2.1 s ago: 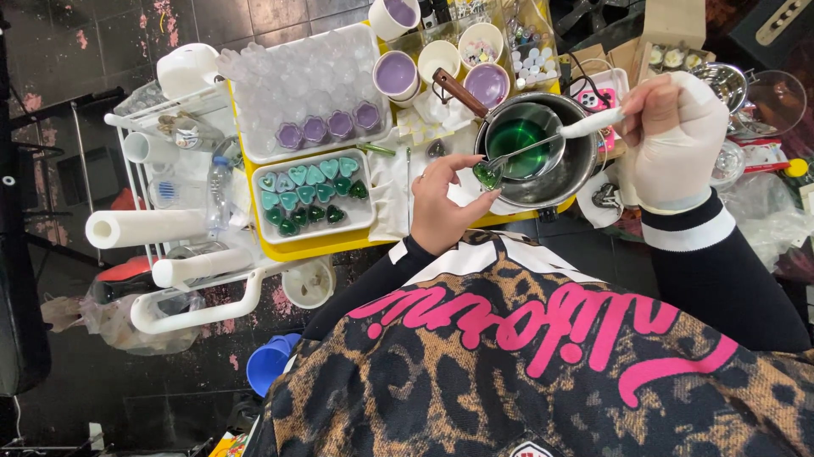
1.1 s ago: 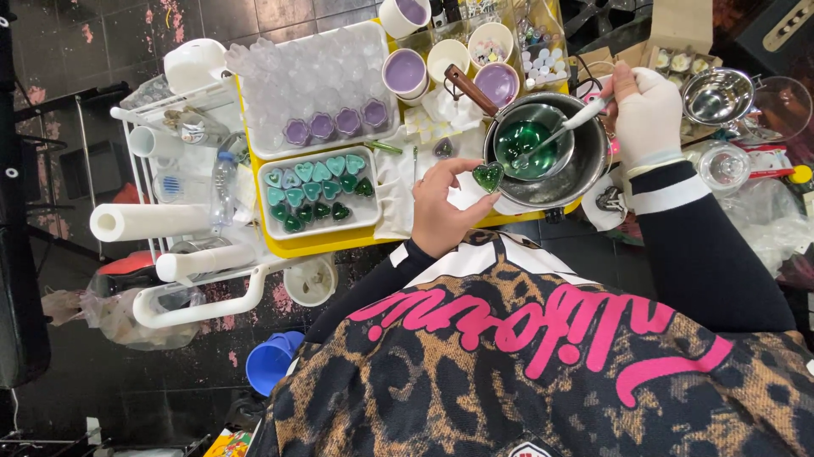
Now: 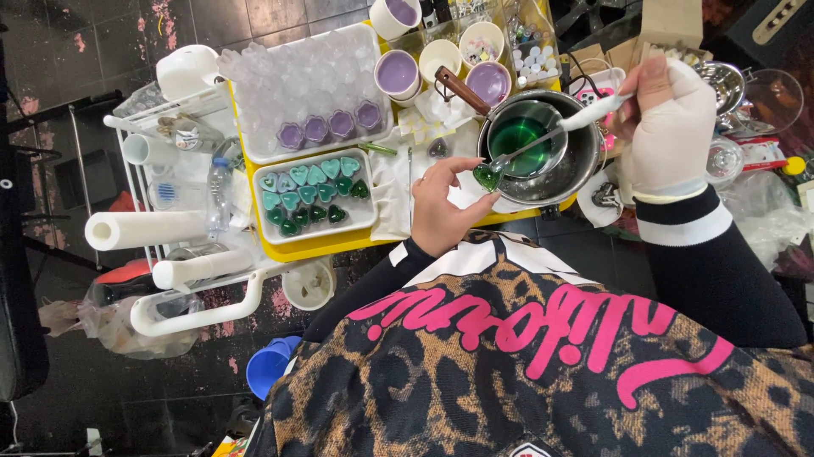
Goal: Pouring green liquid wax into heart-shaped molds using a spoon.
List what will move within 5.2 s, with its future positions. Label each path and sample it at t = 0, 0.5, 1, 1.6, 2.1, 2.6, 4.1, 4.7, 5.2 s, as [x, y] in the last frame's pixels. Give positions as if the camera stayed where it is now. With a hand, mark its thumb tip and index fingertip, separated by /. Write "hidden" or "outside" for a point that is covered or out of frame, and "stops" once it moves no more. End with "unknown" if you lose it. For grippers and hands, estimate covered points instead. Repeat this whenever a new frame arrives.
metal spoon with white handle: [562, 128] [560, 140] [583, 100] [557, 120] [555, 124] [570, 108] [574, 107] [553, 100] [549, 112]
left hand: [494, 198]/[477, 164] [494, 197]/[478, 164] [493, 198]/[476, 163] [487, 195]/[470, 162] [488, 192]/[471, 161] [491, 195]/[474, 161] [492, 195]/[475, 163] [480, 198]/[461, 168] [480, 194]/[460, 163]
right hand: [660, 57]/[628, 98] [677, 103]/[639, 127] [689, 41]/[654, 77] [605, 44]/[595, 78] [600, 48]/[590, 83] [652, 14]/[631, 62] [679, 38]/[652, 77] [562, 26]/[567, 55] [550, 32]/[557, 65]

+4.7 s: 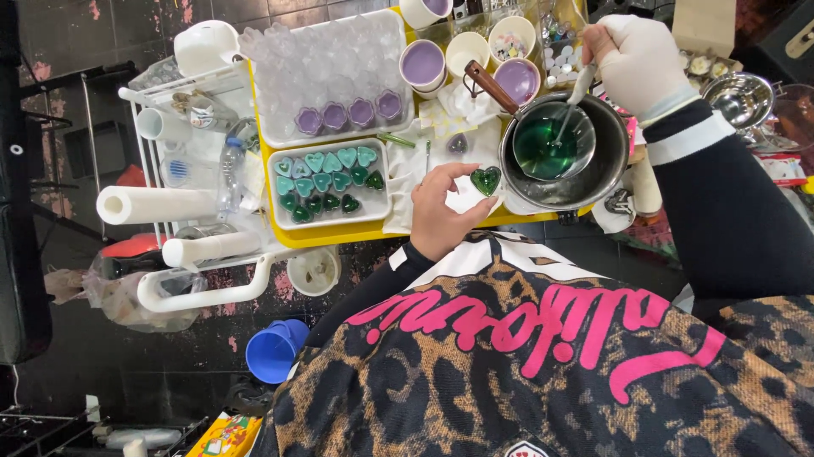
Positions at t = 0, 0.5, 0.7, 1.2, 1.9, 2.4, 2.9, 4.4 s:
metal spoon with white handle: [572, 104] [566, 116] [566, 115] [590, 105] [575, 130] [619, 112] [588, 112] [580, 124]
heart-shaped mold with green wax: [486, 180] [486, 176] [489, 175] [511, 179] [518, 182] [518, 178] [518, 176] [499, 171]
left hand: [491, 201]/[474, 170] [492, 197]/[474, 165] [494, 198]/[476, 165] [513, 201]/[500, 167] [523, 204]/[510, 168] [522, 200]/[507, 165] [521, 198]/[507, 163] [502, 194]/[489, 159]
right hand: [587, 29]/[589, 59] [573, 34]/[578, 68] [588, 24]/[584, 62] outside/[641, 44] [647, 54]/[627, 96] [754, 46]/[703, 90] [656, 90]/[638, 109] [656, 77]/[633, 102]

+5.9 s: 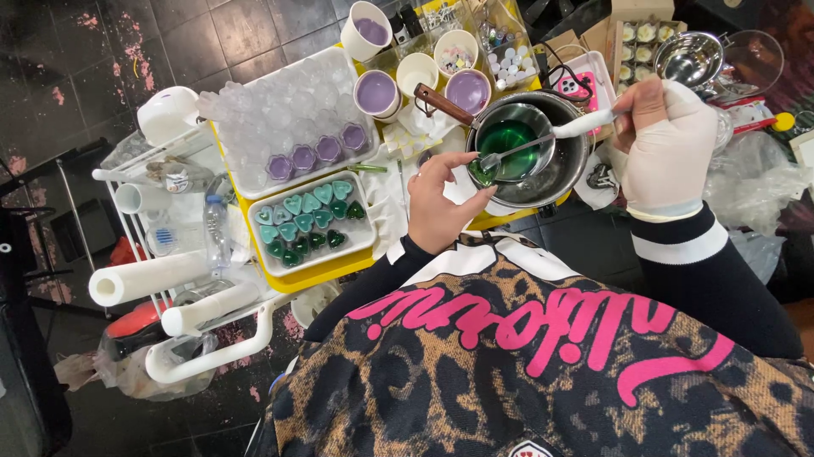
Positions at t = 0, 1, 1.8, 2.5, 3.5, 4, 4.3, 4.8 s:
metal spoon with white handle: [553, 136] [565, 115] [540, 128] [576, 113] [584, 124] [518, 140] [520, 145] [531, 142]
heart-shaped mold with green wax: [483, 170] [478, 179] [471, 180] [485, 176] [486, 178] [466, 187] [460, 195] [446, 197]
left hand: [490, 193]/[472, 159] [485, 201]/[467, 169] [478, 201]/[457, 173] [492, 200]/[473, 167] [492, 201]/[473, 169] [477, 207]/[453, 181] [471, 213]/[446, 188] [460, 215]/[432, 195]
right hand: [651, 78]/[623, 113] [651, 68]/[621, 94] [594, 66]/[582, 92] [652, 41]/[632, 76] [672, 63]/[637, 98] [568, 71]/[555, 94] [558, 75]/[550, 92] [567, 78]/[569, 76]

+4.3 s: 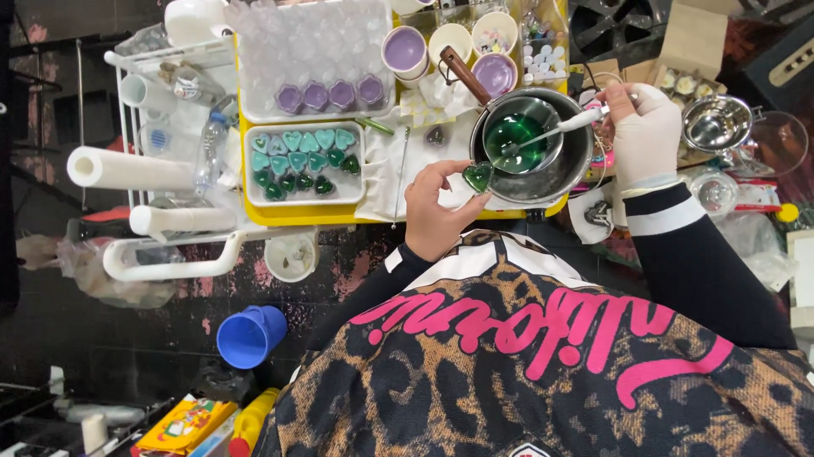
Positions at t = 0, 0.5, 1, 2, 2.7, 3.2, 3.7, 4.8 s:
metal spoon with white handle: [558, 129] [568, 132] [526, 153] stops
heart-shaped mold with green wax: [478, 176] [463, 175] [422, 177] [326, 194] [309, 195] [319, 194] [333, 191] [359, 192]
left hand: [483, 198]/[467, 166] [471, 197]/[450, 168] [430, 198]/[409, 167] [337, 209]/[312, 183] [322, 211]/[295, 187] [331, 211]/[305, 185] [346, 211]/[312, 173] [369, 211]/[334, 171]
right hand: [613, 83]/[599, 99] [621, 89]/[623, 88] [696, 122]/[705, 122] [385, 194]/[402, 167] [387, 179]/[400, 146] [374, 179]/[382, 151] [327, 215]/[337, 173] [353, 205]/[357, 173]

